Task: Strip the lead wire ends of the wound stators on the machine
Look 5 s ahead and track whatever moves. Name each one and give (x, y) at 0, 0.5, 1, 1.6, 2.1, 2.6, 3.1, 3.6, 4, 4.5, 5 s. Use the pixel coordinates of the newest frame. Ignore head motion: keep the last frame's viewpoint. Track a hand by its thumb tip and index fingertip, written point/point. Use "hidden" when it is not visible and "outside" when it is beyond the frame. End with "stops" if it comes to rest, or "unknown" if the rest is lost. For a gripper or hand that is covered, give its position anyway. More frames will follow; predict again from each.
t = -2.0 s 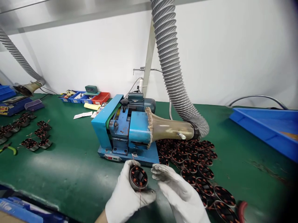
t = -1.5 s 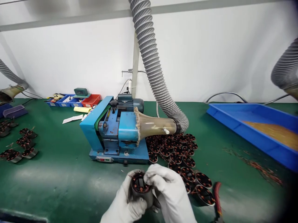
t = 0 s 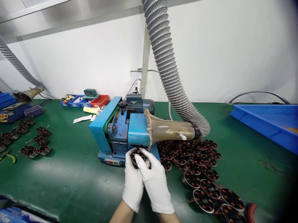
wound stator with copper coils: (139, 159) (139, 167) (138, 156) (114, 192) (58, 165) (47, 153) stops
wound stator with copper coils: (166, 165) (166, 165) (166, 165) (166, 165) (167, 170) outside (156, 222) (141, 163) (140, 157) (139, 190) (149, 211)
left hand: (144, 160)/(136, 152) (145, 168)/(136, 156) (144, 155)/(136, 148) (108, 179)/(124, 178) (78, 170)/(61, 165) outside/(157, 204) outside/(157, 201) (144, 165)/(138, 155) (147, 160)/(139, 150) (152, 206)/(140, 173) (154, 200)/(150, 190)
right hand: (137, 155)/(137, 151) (138, 162)/(137, 156) (138, 150)/(137, 148) (155, 189)/(149, 182) (166, 175)/(165, 168) (176, 217)/(172, 212) (164, 176)/(161, 174) (140, 158)/(137, 154) (143, 152)/(139, 151) (157, 178)/(152, 170) (170, 182)/(166, 196)

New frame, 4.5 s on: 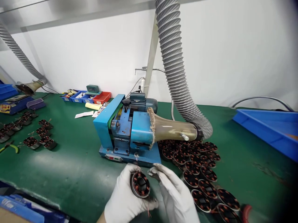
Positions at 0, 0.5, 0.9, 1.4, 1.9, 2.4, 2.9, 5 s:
wound stator with copper coils: (140, 185) (150, 204) (151, 208) (147, 203) (145, 197) (139, 160) (141, 161) (50, 149)
wound stator with copper coils: (168, 153) (168, 153) (168, 153) (168, 153) (168, 153) (168, 153) (168, 153) (174, 159)
left hand: (152, 200)/(141, 169) (154, 195)/(151, 185) (154, 208)/(151, 188) (152, 203)/(149, 186) (151, 200)/(147, 179) (143, 160)/(136, 150) (144, 161)/(138, 151) (122, 185)/(120, 176)
right hand: (159, 175)/(154, 167) (174, 179)/(168, 192) (174, 173)/(168, 178) (156, 176)/(153, 185) (151, 162)/(153, 176) (138, 156)/(138, 151) (140, 156)/(139, 152) (172, 164)/(171, 162)

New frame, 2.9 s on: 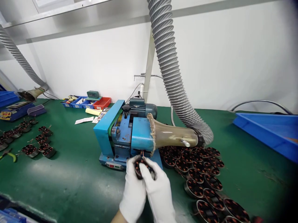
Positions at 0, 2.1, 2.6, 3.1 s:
wound stator with copper coils: (142, 168) (49, 156) stops
wound stator with copper coils: (169, 161) (173, 165) (164, 183) (149, 214)
left hand: (145, 169)/(139, 159) (123, 196)/(121, 185) unknown
right hand: (141, 164)/(140, 160) (174, 171)/(173, 169) unknown

